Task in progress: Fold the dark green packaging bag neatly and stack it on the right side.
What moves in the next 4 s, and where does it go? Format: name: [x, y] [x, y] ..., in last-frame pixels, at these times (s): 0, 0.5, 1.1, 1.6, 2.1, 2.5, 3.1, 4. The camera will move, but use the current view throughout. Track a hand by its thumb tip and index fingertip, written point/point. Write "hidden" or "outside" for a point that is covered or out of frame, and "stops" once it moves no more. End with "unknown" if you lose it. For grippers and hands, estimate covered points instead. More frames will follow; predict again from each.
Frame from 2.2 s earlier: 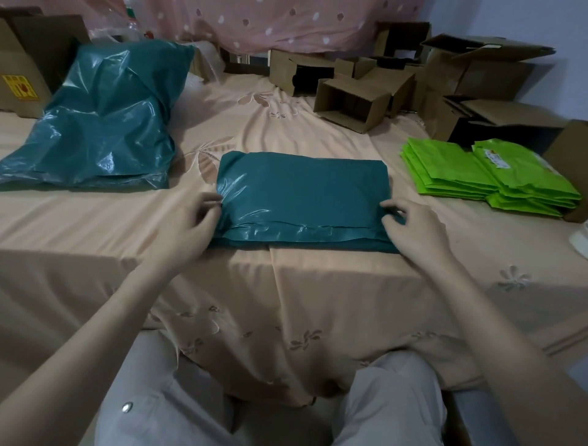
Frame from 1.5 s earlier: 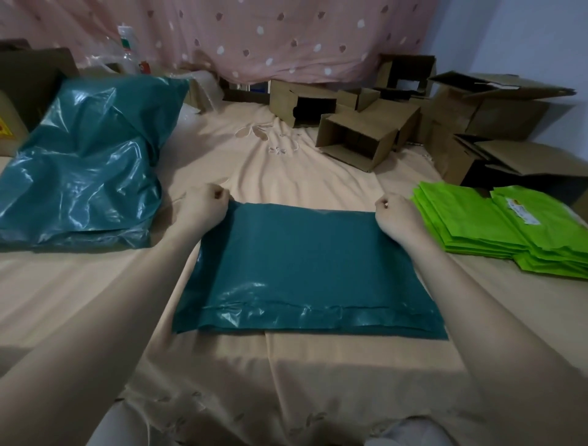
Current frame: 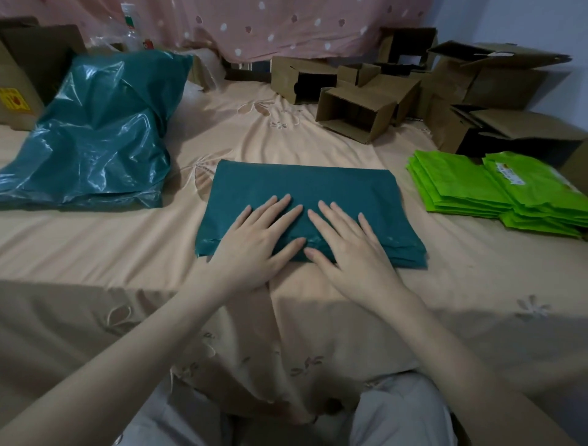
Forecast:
flat dark green packaging bag: [308, 210] [308, 179] [303, 183] [303, 183] [306, 183] stops
left hand: [304, 240]/[302, 203] [288, 208]/[271, 170] [240, 234]/[243, 223] [257, 228]/[252, 206] [258, 229]/[251, 212] [259, 228]/[252, 211] [261, 231]/[248, 212] [261, 227]/[247, 219]
right hand: [306, 245]/[310, 207] [309, 217]/[305, 180] [244, 236]/[244, 213] [270, 224]/[275, 201] [313, 225]/[318, 203] [325, 224]/[334, 203] [358, 225]/[372, 200] [378, 227]/[408, 216]

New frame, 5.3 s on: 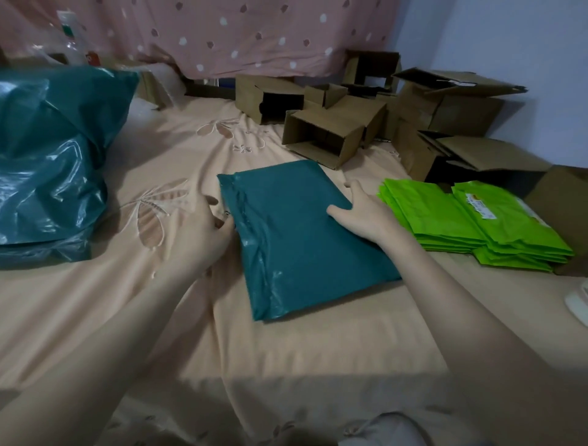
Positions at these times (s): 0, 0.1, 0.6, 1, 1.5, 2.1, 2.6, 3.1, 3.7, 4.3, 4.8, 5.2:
flat dark green packaging bag: [301, 235] [305, 235] [327, 215] stops
bulky dark green packaging bag: [48, 166] [48, 166] [48, 166] [48, 166] [48, 166] [48, 166] [48, 166] [48, 166] [69, 179] [191, 246] [207, 270] [209, 279]
left hand: [232, 211]/[217, 202] [234, 205]/[230, 198] [286, 192]/[275, 167] [316, 195]/[308, 176] [315, 196]/[306, 178] [296, 170]/[284, 144] [124, 172]/[96, 130] [58, 206]/[16, 169] [81, 196]/[57, 169] [147, 183]/[140, 164] [172, 177]/[156, 150] [110, 167]/[56, 144]
right hand: [328, 206]/[343, 183] [334, 211]/[351, 189] [355, 198]/[365, 175] [329, 197]/[338, 181] [329, 197]/[339, 182] [332, 170]/[341, 148] [181, 169]/[185, 140] [73, 205]/[111, 189] [137, 205]/[122, 188] [272, 180]/[251, 187] [265, 235]/[266, 229] [198, 158]/[234, 148]

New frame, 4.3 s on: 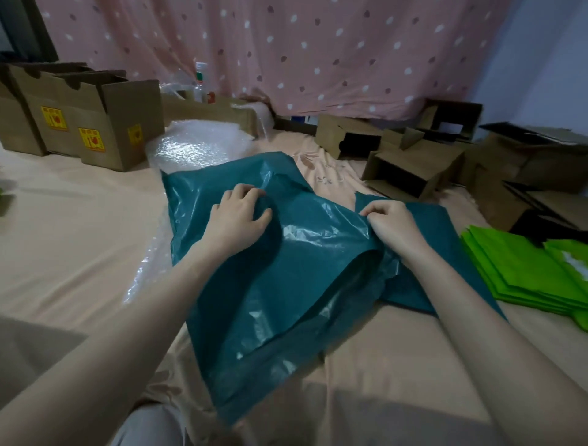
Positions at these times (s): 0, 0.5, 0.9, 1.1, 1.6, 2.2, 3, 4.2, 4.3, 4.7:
bulky dark green packaging bag: [271, 262] [281, 285] [279, 295] [284, 296] [258, 283] [233, 215] [323, 70] [323, 109] [315, 117] [274, 171]
left hand: [269, 206]/[262, 190] [288, 203]/[275, 179] [245, 190]/[208, 168] [238, 197]/[202, 190] [259, 199]/[262, 159] [296, 157]/[294, 133] [381, 138]/[357, 117] [259, 94]/[260, 109] [245, 91]/[239, 111] [184, 108]/[183, 127]
right hand: [373, 216]/[353, 219] [367, 264]/[363, 259] [313, 191]/[335, 183] [296, 173]/[325, 165] [314, 181]/[355, 148] [328, 189]/[353, 191] [378, 156]/[359, 157] [473, 107]/[439, 122] [453, 126]/[434, 136] [397, 165]/[409, 197]

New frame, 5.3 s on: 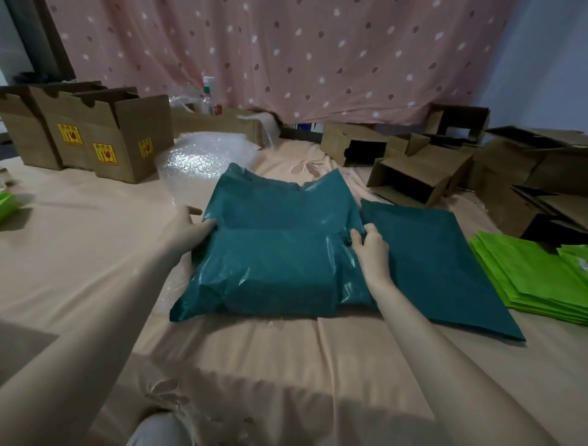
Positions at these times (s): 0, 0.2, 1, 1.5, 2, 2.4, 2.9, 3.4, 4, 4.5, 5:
bulky dark green packaging bag: [276, 248] [267, 241] [275, 236] [269, 236] [268, 239] [269, 247] [271, 247] [269, 245] [274, 245] [269, 226] [267, 239]
left hand: [219, 217]/[202, 214] [214, 207]/[215, 197] [298, 240]/[295, 221] [240, 221]/[239, 208] [223, 189]/[220, 183] [228, 198]/[230, 197] [275, 191]/[276, 179] [261, 179]/[251, 163] [221, 153]/[223, 146] [204, 131]/[213, 131] [188, 162]/[186, 169]
right hand: [355, 228]/[357, 234] [341, 224]/[345, 229] [365, 276]/[359, 266] [288, 226]/[298, 205] [321, 211]/[318, 213] [295, 204]/[299, 197] [279, 191]/[284, 182] [304, 184]/[321, 181] [328, 185]/[340, 175] [354, 155]/[347, 156] [347, 191]/[348, 186]

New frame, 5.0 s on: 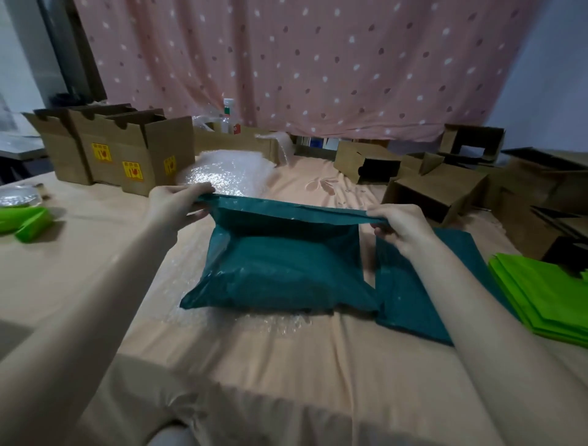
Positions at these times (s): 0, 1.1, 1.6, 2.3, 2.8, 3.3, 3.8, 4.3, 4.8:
bulky dark green packaging bag: [285, 257] [288, 262] [289, 261] [300, 245] [303, 247] [303, 250] [297, 242] stops
left hand: [213, 182]/[210, 190] [208, 286]/[186, 279] [207, 273]/[207, 266] [223, 267]/[218, 252] [241, 292]/[245, 266] [259, 295]/[246, 286] [262, 286]/[248, 296] [313, 296]/[312, 273] [317, 292]/[316, 276]
right hand: [364, 212]/[365, 207] [363, 286]/[377, 271] [377, 268]/[385, 250] [361, 260]/[357, 235] [243, 307]/[241, 278] [264, 303]/[263, 275] [302, 300]/[308, 278] [329, 296]/[334, 280] [350, 289]/[362, 280]

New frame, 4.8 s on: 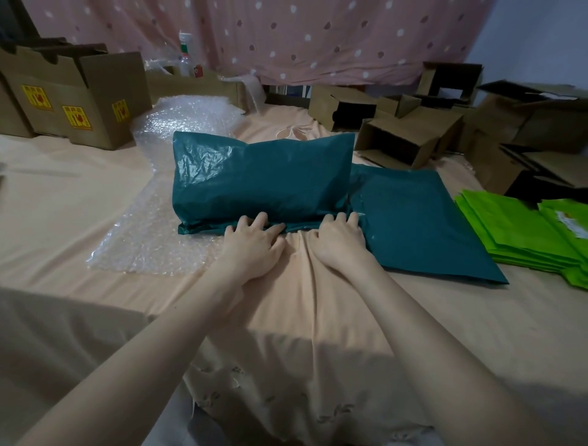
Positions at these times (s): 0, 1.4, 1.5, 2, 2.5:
bulky dark green packaging bag: [263, 182] [299, 171] [309, 167] [319, 163] [319, 176]
left hand: [283, 232]/[284, 218] [263, 158]/[216, 154] [269, 149]/[251, 163] [270, 147]/[280, 151] [272, 145]/[277, 132]
right hand: [316, 228]/[330, 220] [311, 143]/[323, 135] [325, 137]/[340, 141] [348, 140]/[368, 131] [340, 149]/[348, 130]

